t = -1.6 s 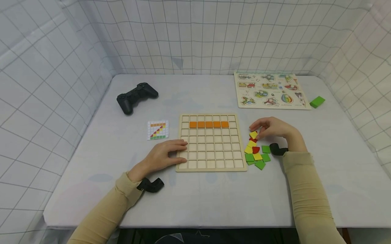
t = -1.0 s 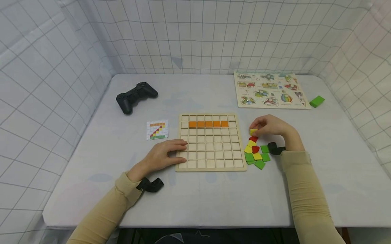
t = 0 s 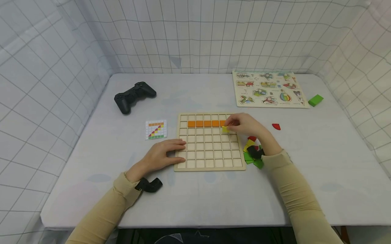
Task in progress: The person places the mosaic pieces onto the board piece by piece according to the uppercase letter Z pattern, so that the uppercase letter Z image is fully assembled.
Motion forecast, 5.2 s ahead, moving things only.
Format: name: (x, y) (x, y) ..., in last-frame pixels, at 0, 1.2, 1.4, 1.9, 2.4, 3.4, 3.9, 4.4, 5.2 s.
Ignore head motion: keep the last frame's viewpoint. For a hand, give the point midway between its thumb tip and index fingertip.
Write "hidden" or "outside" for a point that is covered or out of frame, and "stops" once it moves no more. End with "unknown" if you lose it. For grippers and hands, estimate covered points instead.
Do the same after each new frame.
yellow square tile: (250, 143) (250, 143) (250, 143) (250, 143) (250, 143) (251, 143) (249, 142) (248, 138) (224, 133)
red quarter-circle tile: (252, 138) (252, 138) (252, 138) (252, 138) (252, 138) (252, 138) (252, 138) (252, 135) (253, 129)
right hand: (220, 127) (223, 128) (228, 130) (241, 135) (243, 139) (243, 143) (241, 143) (239, 140) (219, 131)

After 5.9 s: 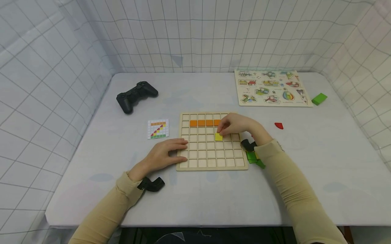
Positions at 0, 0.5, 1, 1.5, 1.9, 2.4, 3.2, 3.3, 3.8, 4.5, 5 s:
yellow square tile: (259, 155) (259, 155) (259, 155) (259, 155) (259, 155) (259, 153) (260, 151) (259, 150) (260, 147) (243, 142) (218, 143)
red quarter-circle tile: (259, 148) (259, 148) (259, 148) (259, 148) (259, 148) (259, 148) (263, 146) (263, 145) (265, 146) (269, 147) (269, 147)
right hand: (213, 134) (215, 132) (232, 131) (241, 144) (242, 149) (243, 151) (248, 152) (248, 152) (250, 149) (236, 141) (210, 141)

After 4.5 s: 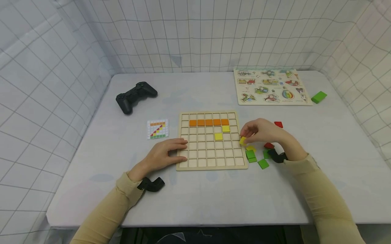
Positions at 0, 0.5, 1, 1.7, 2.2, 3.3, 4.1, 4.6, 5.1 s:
yellow square tile: (243, 141) (217, 143) (211, 144) stops
right hand: (236, 140) (210, 140) (202, 141) (217, 135) (236, 129) (244, 143) (245, 148) (246, 148) (246, 145)

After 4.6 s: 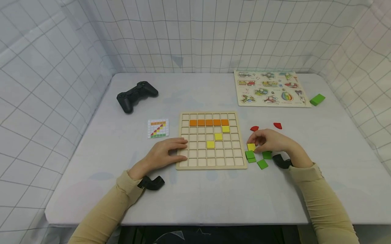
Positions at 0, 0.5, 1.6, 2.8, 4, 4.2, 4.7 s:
yellow square tile: (251, 146) (251, 143) (216, 145) (202, 153) stops
right hand: (245, 148) (246, 145) (212, 144) (199, 149) (243, 144) (245, 146) (245, 151)

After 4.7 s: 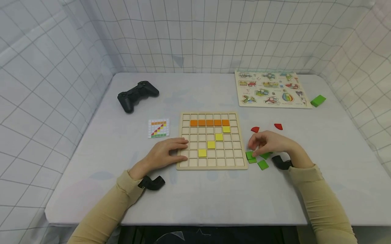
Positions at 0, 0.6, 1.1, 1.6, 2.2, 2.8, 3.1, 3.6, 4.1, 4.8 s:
green square tile: (250, 155) (250, 155) (250, 155) (251, 153) (251, 153) (237, 146) (215, 151) (197, 158) (194, 162) (194, 163)
right hand: (245, 152) (244, 154) (245, 155) (245, 154) (246, 153) (231, 146) (210, 150) (192, 155) (188, 159) (204, 148)

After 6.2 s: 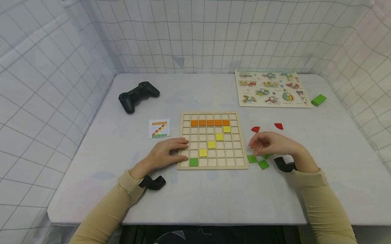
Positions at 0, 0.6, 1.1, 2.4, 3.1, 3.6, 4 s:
green square tile: (252, 159) (252, 159) (252, 159) (252, 158) (253, 157) (234, 149) (213, 154)
right hand: (246, 151) (246, 154) (245, 155) (245, 158) (248, 158) (228, 149) (209, 153)

